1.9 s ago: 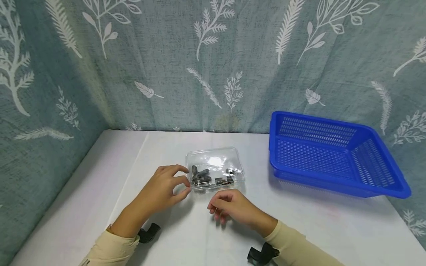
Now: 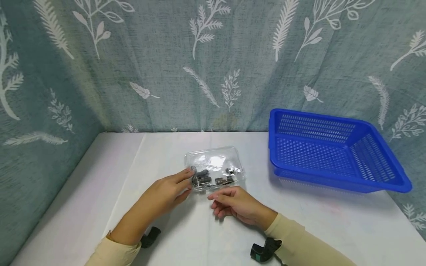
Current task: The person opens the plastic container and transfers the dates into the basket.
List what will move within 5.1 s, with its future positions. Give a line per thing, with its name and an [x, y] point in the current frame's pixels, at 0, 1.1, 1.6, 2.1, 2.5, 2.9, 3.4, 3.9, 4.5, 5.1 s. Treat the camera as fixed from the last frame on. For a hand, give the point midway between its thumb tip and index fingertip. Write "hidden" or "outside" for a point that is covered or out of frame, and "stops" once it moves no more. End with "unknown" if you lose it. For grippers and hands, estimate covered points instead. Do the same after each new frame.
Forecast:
clear plastic clamshell container: [214, 171] [221, 175] [221, 175] [221, 174] [221, 176] [220, 177] [221, 176] [220, 175] stops
left hand: [185, 188] [188, 191] [191, 189] [190, 190] [187, 192] [185, 194] [186, 189] [184, 159] [188, 152] [189, 160]
right hand: [205, 197] [205, 195] [205, 196] [206, 197] [211, 202] [238, 199] [241, 192] [239, 194] [237, 201] [237, 204]

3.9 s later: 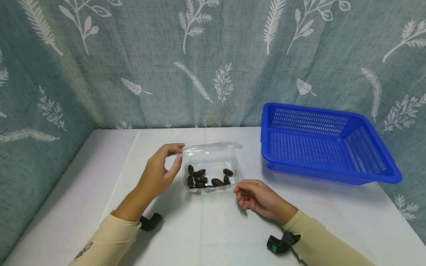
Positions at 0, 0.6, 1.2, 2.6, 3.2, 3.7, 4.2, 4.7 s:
dark brown date: [217, 183] [217, 183] [217, 183] [217, 183] [217, 183] [217, 183] [213, 186] [211, 189]
left hand: [175, 155] [180, 148] [182, 156] [184, 163] stops
right hand: [231, 188] [229, 195] [229, 198] [230, 194] [201, 166] [202, 179] [205, 188] [208, 189]

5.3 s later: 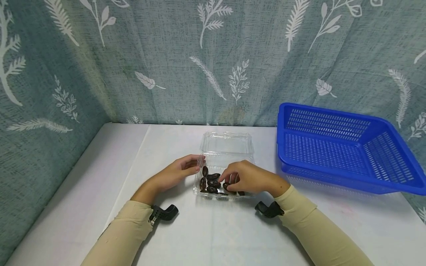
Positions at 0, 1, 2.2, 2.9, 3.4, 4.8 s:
dark brown date: [227, 187] [285, 139] [303, 159] stops
right hand: [218, 185] [279, 134] [294, 142] [234, 160] [215, 169] [211, 187]

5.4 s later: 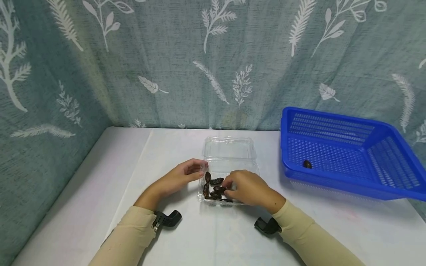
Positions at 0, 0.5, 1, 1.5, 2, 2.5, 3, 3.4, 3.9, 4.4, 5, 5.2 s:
dark brown date: [220, 189] [219, 182] [246, 158] [296, 140] [304, 147] [301, 155] [296, 159] stops
right hand: [218, 191] [216, 183] [244, 161] [292, 144] [300, 149] [299, 155] [289, 144] [249, 160] [215, 168] [211, 179] [214, 184] [214, 184]

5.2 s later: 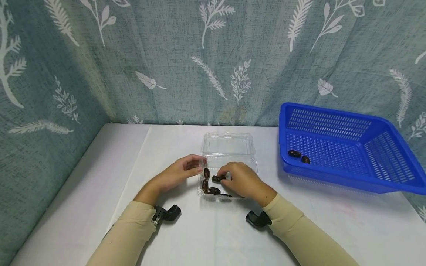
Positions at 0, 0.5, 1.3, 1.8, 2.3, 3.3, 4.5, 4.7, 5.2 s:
dark brown date: [218, 178] [221, 161] [303, 138] [313, 141] [309, 150] hidden [306, 155] stops
right hand: [213, 179] [217, 162] [298, 139] [306, 141] [304, 150] [257, 153] [208, 188] stops

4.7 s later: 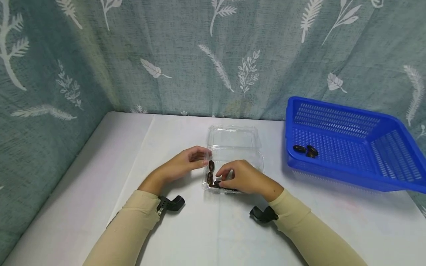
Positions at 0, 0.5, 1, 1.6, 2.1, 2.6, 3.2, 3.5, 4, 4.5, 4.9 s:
dark brown date: [218, 183] [219, 182] [222, 165] [240, 140] [284, 129] [312, 138] hidden hidden hidden hidden hidden
right hand: [212, 181] [212, 180] [216, 162] [237, 141] [280, 128] [305, 137] [306, 144] [303, 136] [251, 145] [213, 165] [206, 174]

